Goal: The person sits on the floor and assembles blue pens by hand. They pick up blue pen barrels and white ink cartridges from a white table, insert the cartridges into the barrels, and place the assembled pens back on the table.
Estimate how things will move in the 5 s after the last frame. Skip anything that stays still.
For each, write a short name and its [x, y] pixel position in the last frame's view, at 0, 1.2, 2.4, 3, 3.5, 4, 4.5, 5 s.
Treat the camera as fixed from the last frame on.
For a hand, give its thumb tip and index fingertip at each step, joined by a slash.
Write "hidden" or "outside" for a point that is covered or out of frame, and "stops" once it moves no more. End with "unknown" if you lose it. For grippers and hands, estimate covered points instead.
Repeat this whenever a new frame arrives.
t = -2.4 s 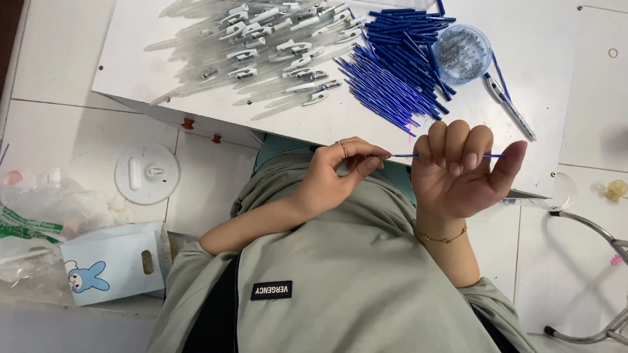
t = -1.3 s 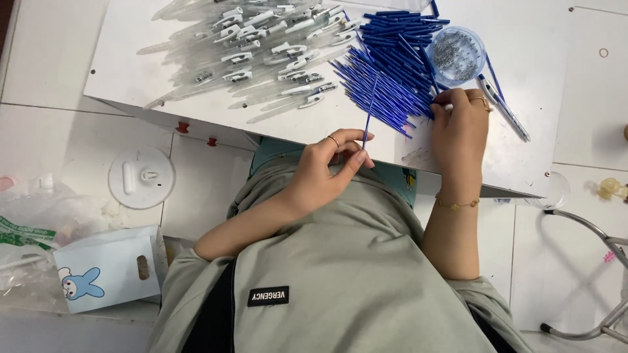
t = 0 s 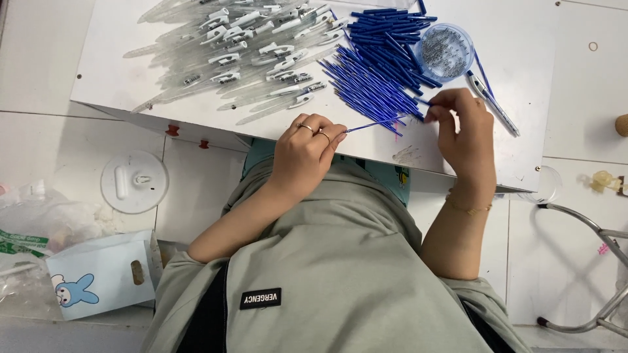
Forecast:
thin blue ink refill: [365, 126] [371, 128] [380, 111] hidden hidden hidden hidden hidden
thin blue ink refill: hidden hidden hidden hidden hidden hidden [406, 74] [447, 42]
clear pen barrel with white clip: [278, 109] [278, 109] [289, 111] [339, 140] hidden hidden hidden hidden
dark blue plastic tube: [426, 102] [412, 121] [422, 113] [374, 143] hidden hidden hidden hidden
left hand: [342, 131]/[342, 131] [345, 133]/[345, 129] [294, 106]/[292, 110] [346, 138]/[341, 144] unknown
right hand: [442, 105]/[431, 105] [419, 114]/[407, 117] [420, 113]/[414, 109] [369, 143]/[376, 115] [399, 121]/[425, 79] [412, 105]/[413, 91] [415, 97]/[412, 89] [457, 49]/[453, 43]

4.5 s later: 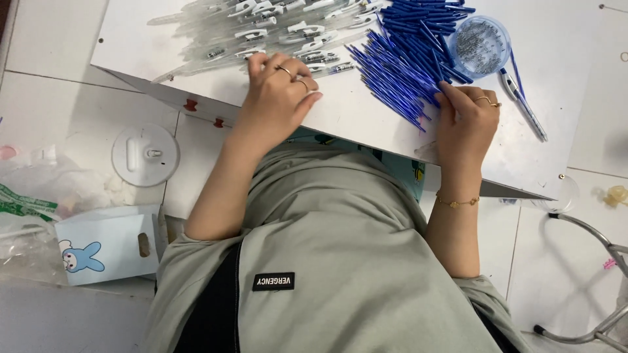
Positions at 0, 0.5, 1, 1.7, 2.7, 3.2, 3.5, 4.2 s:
thin blue ink refill: [437, 67] [482, 36] [454, 37] hidden [475, 25] [398, 24] [391, 30] [375, 42]
left hand: [318, 95]/[313, 90] [327, 104]/[317, 99] [326, 105]/[317, 102] [326, 108]/[316, 106] [318, 103]/[308, 101] [321, 106]/[310, 103] [318, 105]/[306, 102] [358, 107]/[347, 95]
right hand: [443, 91]/[441, 82] [492, 44]/[488, 39] [479, 54]/[471, 43] [480, 47]/[477, 40] [493, 29]/[497, 22] [426, 20]/[431, 21] [372, 13]/[374, 13] [396, 66]/[398, 66]

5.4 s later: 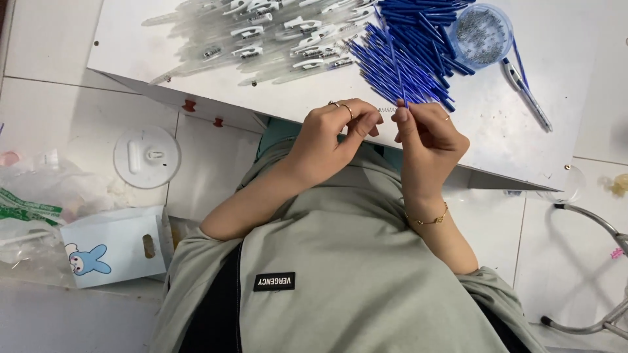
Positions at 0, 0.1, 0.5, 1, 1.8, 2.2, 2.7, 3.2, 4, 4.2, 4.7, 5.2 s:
thin blue ink refill: [395, 67] [393, 77] [422, 107] [415, 123] [407, 133] [408, 136] [398, 132] [403, 128] [406, 126] [406, 124] [401, 135] [388, 145]
small metal spring: [387, 110] [384, 115] [356, 102] [354, 114] [362, 135] [364, 141] [356, 134] [361, 133] [367, 124] [367, 122] [366, 127] hidden
left hand: [378, 115]/[381, 128] [380, 117]/[380, 127] [351, 111]/[360, 111] [346, 119]/[356, 119] [346, 132]/[358, 133] [349, 141]/[350, 143] [338, 131]/[329, 143] [347, 133]/[347, 137] [357, 123]/[371, 123] [357, 121]/[370, 121] [362, 128]/[379, 127] [362, 148]/[359, 147]
right hand: [400, 108]/[400, 104] [397, 112]/[398, 107] [440, 118]/[445, 116] [461, 115]/[461, 123] [473, 109]/[448, 125] [489, 108]/[450, 123] [457, 111]/[435, 129] [468, 112]/[438, 120] [458, 121]/[451, 124] [455, 125]/[449, 122] [437, 136]/[438, 146] [416, 139]/[416, 145]

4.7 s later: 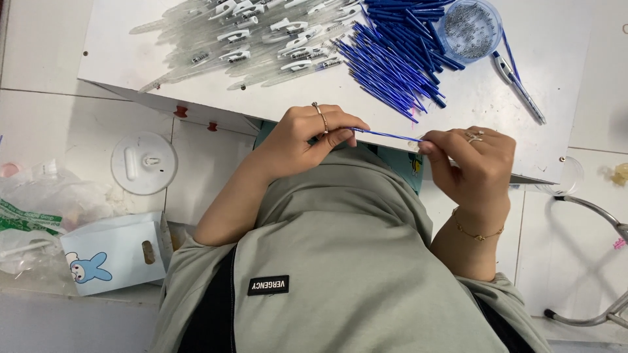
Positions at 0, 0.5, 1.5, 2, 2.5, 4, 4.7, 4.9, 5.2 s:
thin blue ink refill: [390, 135] [378, 145] [354, 108] [356, 108] [357, 109] [374, 116] [391, 101] [387, 107] [388, 114]
clear pen barrel with white clip: [303, 72] [303, 72] [303, 72] [303, 72] [303, 72] hidden [267, 71] [297, 87] [301, 99]
dark blue plastic tube: [434, 96] [434, 96] [445, 90] [457, 92] [452, 97] [399, 119] [426, 114] [432, 117] [426, 119]
small metal spring: [353, 128] hidden hidden hidden hidden [343, 110] [354, 102] [356, 100] hidden
left hand: [350, 130]/[366, 129] [353, 149]/[350, 148] [329, 107]/[335, 109] [330, 109]/[336, 110] [330, 107]/[335, 111] [338, 113]/[328, 62] [257, 70]/[269, 72] [276, 79]/[300, 88] [298, 86]/[302, 98]
right hand: [427, 135]/[429, 145] [406, 138]/[406, 144] [463, 104]/[459, 98] [476, 106]/[459, 85] [473, 104]/[448, 93] [392, 118]/[389, 115] [418, 110]/[414, 109] [423, 114]/[418, 114] [420, 113]/[413, 112]

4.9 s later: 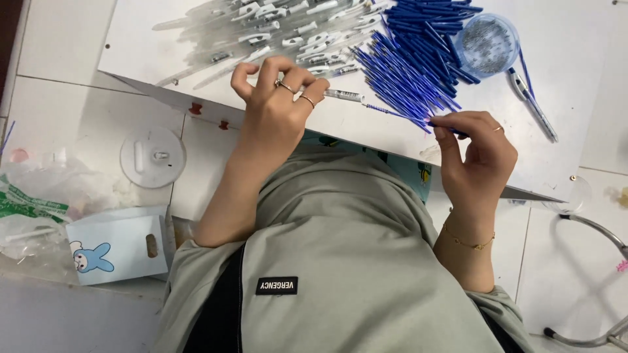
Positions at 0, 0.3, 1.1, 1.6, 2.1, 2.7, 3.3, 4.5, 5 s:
thin blue ink refill: hidden hidden hidden hidden hidden hidden [504, 74] [473, 83] [470, 84]
clear pen barrel with white clip: [316, 91] [319, 103] [395, 128] [447, 145] hidden hidden hidden hidden hidden
left hand: [297, 82]/[320, 92] [318, 91]/[321, 102] [423, 160]/[416, 171] [458, 119]/[502, 116] outside [333, 70]/[337, 63] [346, 34]/[356, 35] [319, 58]/[339, 32] [325, 55]/[348, 38]
right hand: [440, 125]/[435, 125] [437, 124]/[430, 123] [423, 172]/[387, 134] [599, 245]/[524, 146] outside/[594, 130] [449, 103]/[454, 94] [521, 100]/[517, 94] [489, 105]/[486, 101] [486, 106]/[483, 102]

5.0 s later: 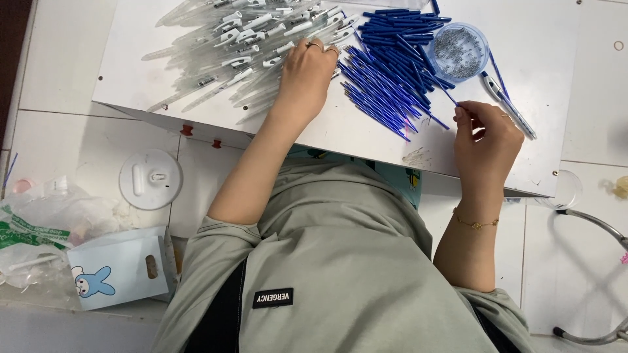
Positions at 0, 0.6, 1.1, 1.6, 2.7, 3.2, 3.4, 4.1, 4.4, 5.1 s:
thin blue ink refill: [444, 90] [443, 93] [442, 94] [389, 121] [397, 124] [386, 123] [387, 126] [387, 125] [395, 122] [395, 124]
small metal spring: hidden hidden hidden [346, 110] [344, 123] stops
left hand: [308, 71]/[328, 54] [309, 63]/[321, 61] [329, 72]/[321, 66] [340, 105]/[332, 105] [334, 116]/[328, 121] [338, 114]/[334, 123] [337, 114]/[332, 123] [340, 118]/[335, 124] [335, 114]/[331, 123] [336, 120]/[331, 125]
right hand: [462, 110]/[459, 106] [461, 112]/[456, 108] [460, 113]/[455, 108] [408, 124]/[402, 119] [426, 120]/[417, 121] [416, 120]/[405, 121] [411, 122]/[404, 123] [410, 122]/[403, 124] [421, 120]/[413, 120] [421, 121]/[414, 121]

